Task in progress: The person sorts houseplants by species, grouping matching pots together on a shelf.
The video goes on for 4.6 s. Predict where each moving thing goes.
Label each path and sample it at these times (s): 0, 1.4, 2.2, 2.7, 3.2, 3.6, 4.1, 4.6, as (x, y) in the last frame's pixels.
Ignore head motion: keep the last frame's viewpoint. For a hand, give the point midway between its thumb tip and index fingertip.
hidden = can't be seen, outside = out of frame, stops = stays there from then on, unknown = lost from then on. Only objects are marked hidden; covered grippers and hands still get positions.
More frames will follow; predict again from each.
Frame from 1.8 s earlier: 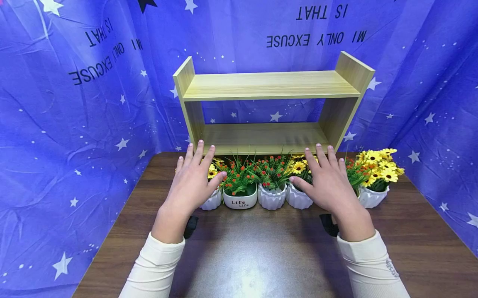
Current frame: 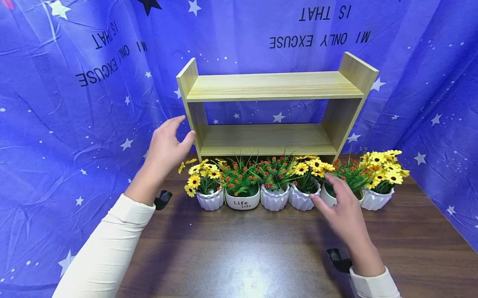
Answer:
left hand: (188, 124) (192, 101) (194, 105) stops
right hand: (320, 187) (316, 195) (314, 192) (313, 191) stops

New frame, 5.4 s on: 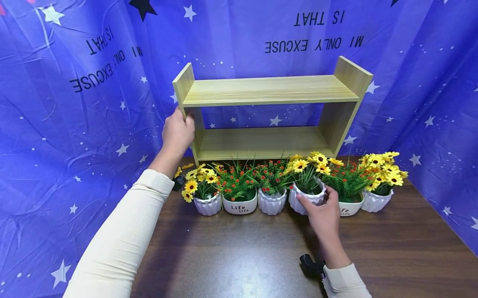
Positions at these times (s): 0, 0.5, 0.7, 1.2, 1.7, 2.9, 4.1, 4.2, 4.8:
yellow daisies in white ribbed pot: (308, 184) (315, 178) (317, 174) (325, 157) (334, 130) (343, 62) (328, 52) (328, 52) (324, 50)
right hand: (313, 192) (320, 187) (324, 184) (331, 167) (339, 144) (349, 75) (335, 66) (336, 64) (333, 60)

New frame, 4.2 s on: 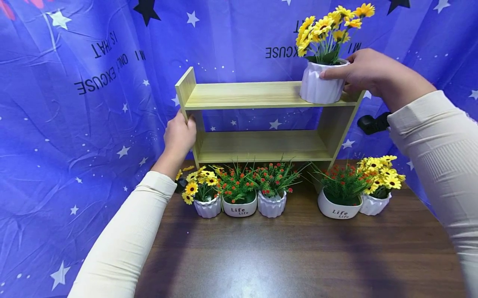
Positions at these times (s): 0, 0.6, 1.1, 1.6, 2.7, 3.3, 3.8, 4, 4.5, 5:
right hand: (334, 70) (331, 66) (331, 66) (347, 66) (388, 127) (405, 169) (405, 192) (400, 199) (388, 200) (374, 199)

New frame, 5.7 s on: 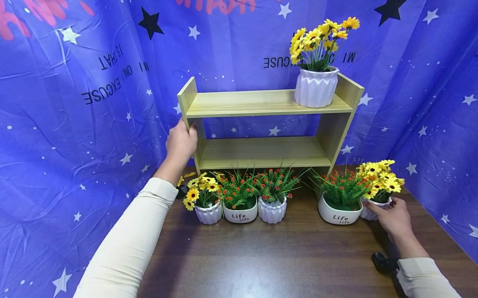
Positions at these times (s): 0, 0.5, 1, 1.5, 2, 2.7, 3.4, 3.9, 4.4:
yellow daisies in white ribbed pot: (377, 191) (378, 191) (386, 184) (394, 175) (401, 150) (396, 87) (320, 69) (282, 75) (272, 71)
right hand: (378, 201) (377, 201) (388, 196) (392, 187) (399, 164) (398, 106) (323, 86) (293, 87) (279, 86)

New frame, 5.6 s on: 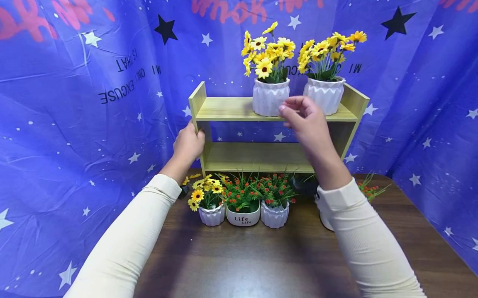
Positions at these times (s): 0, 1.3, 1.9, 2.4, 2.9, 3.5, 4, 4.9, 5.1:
yellow daisies in white ribbed pot: (209, 200) (209, 200) (209, 200) (209, 199) (209, 199) (210, 201) (215, 202) (245, 155) (249, 130)
right hand: (280, 107) (218, 217) (215, 210) (211, 207) (211, 208) (212, 208) (219, 209) (253, 166) (257, 142)

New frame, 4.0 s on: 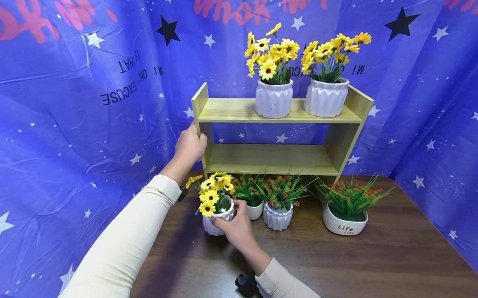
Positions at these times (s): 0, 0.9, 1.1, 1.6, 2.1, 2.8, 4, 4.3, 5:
yellow daisies in white ribbed pot: (217, 204) (248, 157) (253, 131) (232, 94) (226, 85) (224, 79) (227, 77) stops
right hand: (222, 212) (256, 168) (260, 144) (240, 106) (233, 97) (229, 89) (235, 87) (237, 89) (303, 164)

